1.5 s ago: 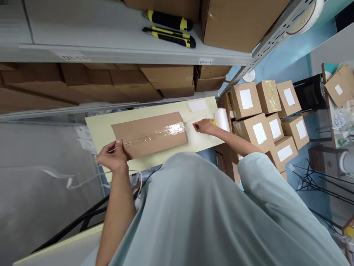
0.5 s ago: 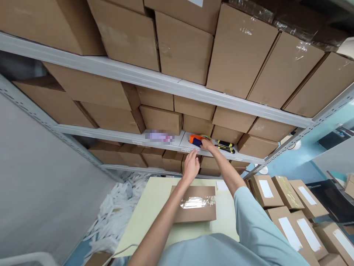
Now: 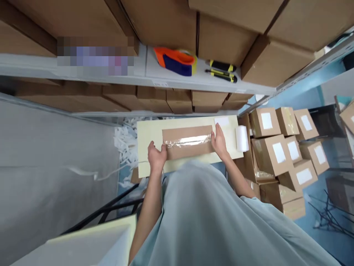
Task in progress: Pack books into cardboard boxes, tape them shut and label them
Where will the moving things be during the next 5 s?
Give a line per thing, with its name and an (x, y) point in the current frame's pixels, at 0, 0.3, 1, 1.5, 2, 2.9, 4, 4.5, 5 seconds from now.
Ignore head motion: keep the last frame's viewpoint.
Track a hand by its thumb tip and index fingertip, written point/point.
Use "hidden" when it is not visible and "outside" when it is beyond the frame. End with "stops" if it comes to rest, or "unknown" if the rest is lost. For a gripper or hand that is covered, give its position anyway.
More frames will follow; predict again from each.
brown cardboard box: (188, 142) (189, 141) (186, 142) (170, 139) (171, 139) (167, 143) stops
orange and blue tape dispenser: (176, 61) (176, 61) (176, 61) (176, 61) (176, 61) (172, 59) (198, 219) (222, 263) (217, 229)
left hand: (163, 144)/(154, 141) (177, 141)/(167, 143) (164, 142)/(161, 136) (151, 151)/(145, 145) unknown
right hand: (211, 131)/(214, 122) (202, 137)/(212, 133) (207, 135)/(208, 135) (192, 153)/(194, 153) (188, 161)/(193, 154) (177, 71)/(178, 61) (201, 230)/(195, 209) (225, 247)/(222, 227) (220, 226)/(221, 214)

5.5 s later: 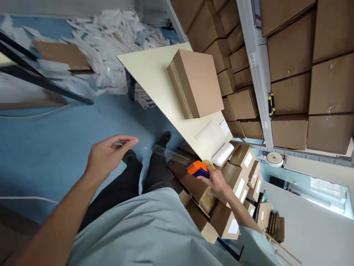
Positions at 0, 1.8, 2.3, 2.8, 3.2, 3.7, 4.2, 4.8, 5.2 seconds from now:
brown cardboard box: (196, 83) (203, 87) (205, 90) (189, 75) (190, 75) (193, 81) (199, 87) (199, 90) (195, 89)
orange and blue tape dispenser: (200, 169) (206, 139) (224, 123) (198, 120) (193, 122) (192, 128) (215, 127) (202, 127) (203, 138)
left hand: (142, 137)/(137, 140) (205, 106)/(188, 93) (204, 107)/(191, 95) (185, 72)/(183, 53) (216, 77)/(207, 54) (211, 91)/(211, 72) (209, 105)/(215, 91) (212, 110)/(211, 103) (202, 115)/(204, 112)
right hand: (196, 177)/(202, 172) (199, 143)/(202, 141) (219, 128)/(221, 124) (196, 124)/(194, 121) (190, 128)/(187, 125) (190, 134)/(188, 130) (210, 130)/(212, 127) (197, 131)/(198, 127) (202, 144)/(198, 139)

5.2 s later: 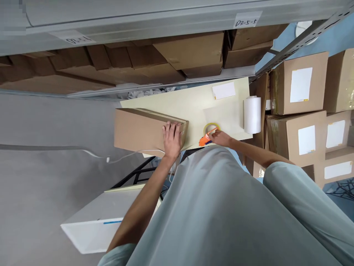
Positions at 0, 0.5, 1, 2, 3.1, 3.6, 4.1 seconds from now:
brown cardboard box: (150, 132) (152, 130) (148, 130) (120, 164) (160, 130) stops
orange and blue tape dispenser: (210, 134) (206, 98) (192, 102) outside hidden hidden hidden
left hand: (181, 133)/(181, 124) (183, 138)/(186, 130) (183, 138)/(188, 129) (66, 46)/outside (181, 129)/(179, 120) (185, 124)/(185, 121) (188, 127)/(184, 128)
right hand: (215, 136)/(210, 134) (199, 105)/(202, 102) (180, 116)/(182, 114) outside (196, 128)/(195, 130) (191, 126)/(189, 124) unknown

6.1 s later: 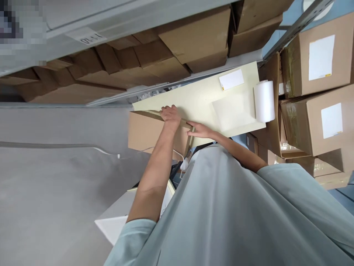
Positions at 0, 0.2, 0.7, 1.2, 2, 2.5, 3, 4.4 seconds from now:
brown cardboard box: (159, 134) (160, 136) (159, 138) (164, 116) (178, 117) (174, 108) (175, 114) (175, 114)
white shipping label: (231, 80) (231, 80) (231, 80) (231, 80) (231, 80) (231, 80) (231, 80) (246, 69)
left hand: (181, 113)/(174, 108) (150, 110)/(138, 108) (140, 115)/(139, 115) (141, 122)/(139, 118) (159, 120)/(152, 119) (165, 130)/(159, 127) (163, 138)/(151, 127) (234, 87)/(237, 76)
right hand: (185, 133)/(183, 123) (183, 133)/(180, 122) (183, 121)/(187, 124) (191, 109)/(201, 97) (192, 105)/(206, 98) (208, 120)/(210, 111) (222, 117)/(218, 111) (255, 61)/(254, 63)

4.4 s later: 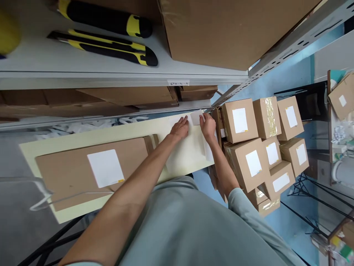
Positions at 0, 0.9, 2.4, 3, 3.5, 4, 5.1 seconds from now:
white shipping label: (196, 118) (202, 122) outside outside outside outside outside
left hand: (186, 132)/(190, 122) (189, 120)/(197, 122) outside outside outside outside outside
right hand: (201, 115)/(201, 116) (201, 134)/(198, 130) outside outside/(1, 240) outside outside outside

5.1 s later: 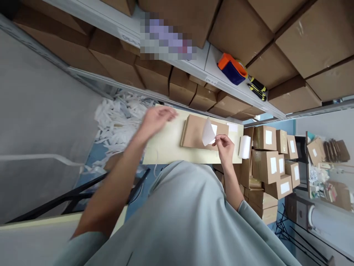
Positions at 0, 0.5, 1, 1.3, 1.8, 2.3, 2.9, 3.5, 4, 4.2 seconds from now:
white shipping label: (209, 132) (217, 133) (227, 142) (225, 143) (218, 134) (214, 135) stops
left hand: (189, 117)/(186, 120) (220, 138)/(211, 140) (225, 144)/(218, 146) (220, 142)/(217, 144) (211, 134)/(208, 134) (207, 136)/(205, 136) stops
right hand: (217, 137)/(215, 140) (213, 149)/(210, 151) (234, 135)/(230, 135) (233, 136)/(230, 138) (228, 127)/(224, 129) (224, 128)/(220, 130) (222, 128)/(219, 130) (222, 129)/(219, 131) (221, 129)/(218, 131) (220, 127)/(217, 130)

